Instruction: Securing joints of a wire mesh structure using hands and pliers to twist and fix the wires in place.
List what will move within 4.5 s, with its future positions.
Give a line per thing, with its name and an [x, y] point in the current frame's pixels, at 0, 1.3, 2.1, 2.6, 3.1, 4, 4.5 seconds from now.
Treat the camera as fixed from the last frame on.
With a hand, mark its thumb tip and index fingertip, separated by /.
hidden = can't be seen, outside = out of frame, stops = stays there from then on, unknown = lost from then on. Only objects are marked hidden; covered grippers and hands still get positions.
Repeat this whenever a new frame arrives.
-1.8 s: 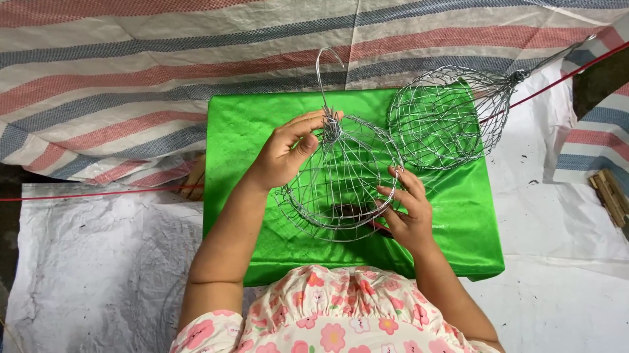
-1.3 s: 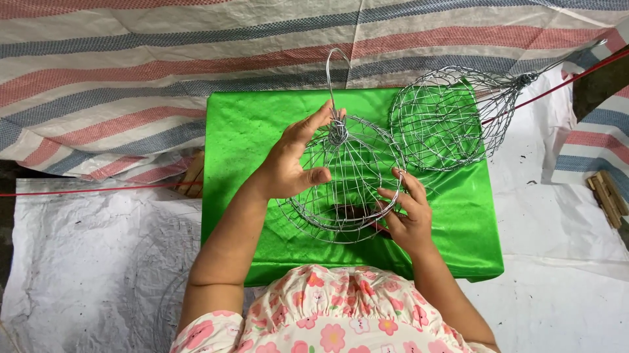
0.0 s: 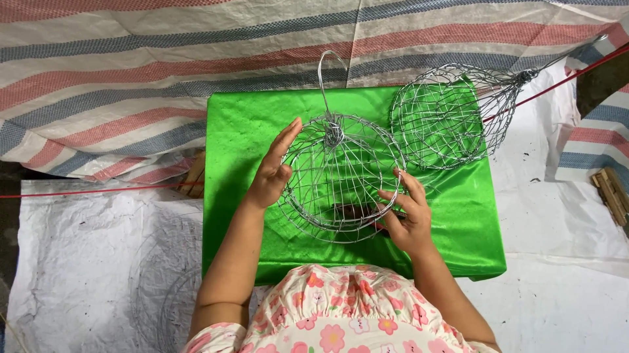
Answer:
round wire mesh basket with hook: [341, 176] [317, 173] [321, 172] [333, 178] [332, 180] [350, 172] [342, 177]
left hand: [289, 171]/[302, 124] [255, 179]/[260, 150] [282, 188]/[291, 160] [284, 193]/[297, 165] [300, 177]/[314, 147] [320, 136]/[333, 115] [303, 123]/[318, 103]
right hand: [377, 204]/[379, 192] [392, 211]/[391, 194] [384, 210]/[361, 204] [388, 219]/[359, 213] [395, 223]/[359, 212] [407, 205]/[387, 193] [412, 188]/[398, 192]

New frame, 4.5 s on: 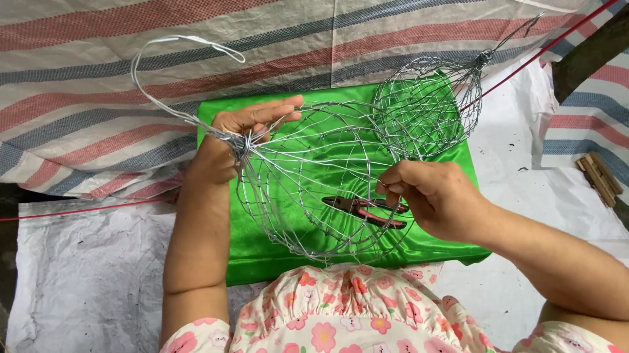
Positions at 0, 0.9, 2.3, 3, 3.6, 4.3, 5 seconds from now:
round wire mesh basket with hook: [319, 176] [300, 153] [299, 141] [302, 147] [305, 135] stops
left hand: [277, 126]/[291, 105] [235, 136]/[241, 102] [248, 136]/[240, 110] [264, 130]/[256, 102] [277, 163]/[264, 116] [312, 162]/[262, 121] [293, 163]/[299, 159]
right hand: [390, 182]/[375, 188] [390, 170]/[389, 151] [378, 182]/[390, 152] [344, 167]/[358, 135] [287, 129]/[315, 58] [292, 132]/[312, 68] [344, 157]/[354, 141]

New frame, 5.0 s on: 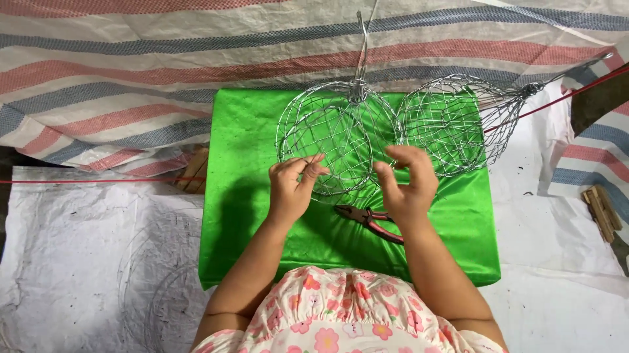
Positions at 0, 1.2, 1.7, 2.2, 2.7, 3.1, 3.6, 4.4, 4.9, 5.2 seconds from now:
round wire mesh basket with hook: [337, 139] [343, 140] [346, 138] [342, 134] [346, 136] [342, 135] [340, 134] [344, 132] [346, 129] [349, 131]
left hand: [320, 163]/[326, 159] [344, 176]/[331, 174] [348, 180]/[331, 175] [344, 176]/[330, 167] [320, 160]/[318, 155] [310, 156]/[316, 155] [305, 153]/[314, 157] [325, 152]/[318, 173] [293, 131]/[288, 120] [310, 143]/[309, 133]
right hand: [374, 163]/[387, 149] [374, 176]/[393, 161] [371, 173]/[361, 171] [367, 168]/[357, 171] [416, 163]/[411, 157] [384, 159]/[373, 153] [386, 160]/[373, 153] [389, 152]/[376, 148] [390, 151]/[379, 152] [406, 145]/[395, 143]

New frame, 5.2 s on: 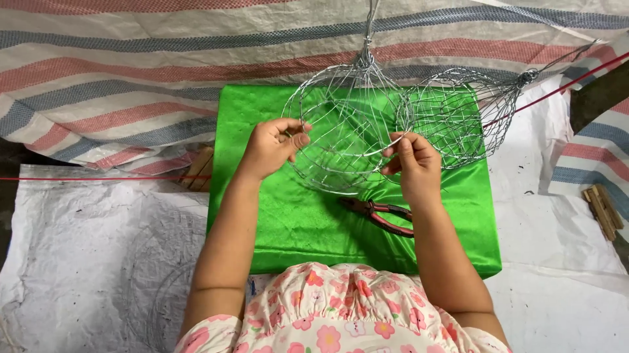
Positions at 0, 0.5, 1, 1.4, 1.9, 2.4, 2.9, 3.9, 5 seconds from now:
round wire mesh basket with hook: [348, 126] [372, 122] [339, 125] [325, 128] [328, 129] [325, 126] [324, 126] [327, 131] [320, 132]
left hand: [308, 138]/[307, 128] [336, 160]/[334, 152] [324, 173]/[321, 167] [319, 165]/[317, 165] [323, 169]/[321, 172] [323, 156]/[321, 169] [321, 159]/[319, 171] [328, 157]/[273, 101] [328, 140]/[319, 127]
right hand: [405, 138]/[394, 137] [439, 130]/[428, 127] [405, 118]/[395, 114] [364, 163]/[366, 154] [349, 167]/[340, 157] [344, 156]/[334, 169] [342, 158]/[330, 161] [363, 116]/[384, 78] [361, 123]/[381, 87]

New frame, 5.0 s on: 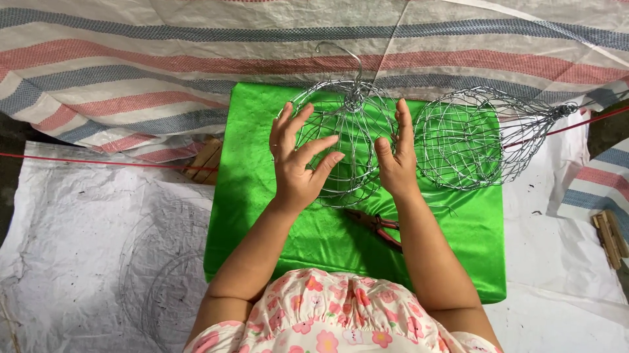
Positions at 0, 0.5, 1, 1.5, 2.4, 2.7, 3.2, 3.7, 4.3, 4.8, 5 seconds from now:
left hand: [345, 153]/[338, 138] [340, 144]/[335, 138] [338, 147]/[329, 128] [336, 143]/[332, 128] [346, 133]/[336, 126] [344, 128]/[335, 129] [343, 130]/[333, 128] [335, 133]/[340, 117] [325, 146]/[335, 114] [329, 141]/[329, 105] [338, 142]/[333, 108]

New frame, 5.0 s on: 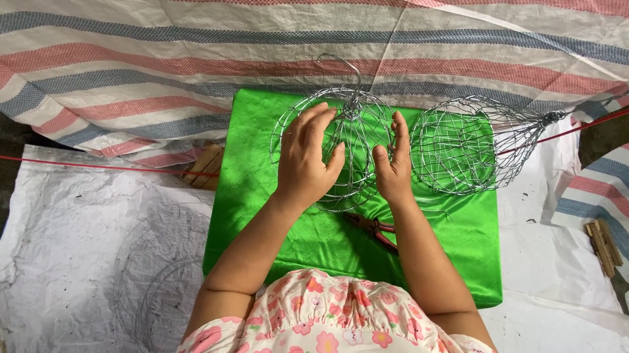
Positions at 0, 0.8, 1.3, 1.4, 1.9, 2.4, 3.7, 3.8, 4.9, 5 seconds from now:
left hand: [338, 143]/[335, 110] [334, 145]/[334, 135] [341, 143]/[337, 137] [341, 141]/[337, 138] [342, 145]/[336, 140] [342, 143]/[337, 139] [343, 148]/[337, 141] [341, 146]/[336, 141] [334, 137]/[334, 133] [333, 137]/[334, 131]

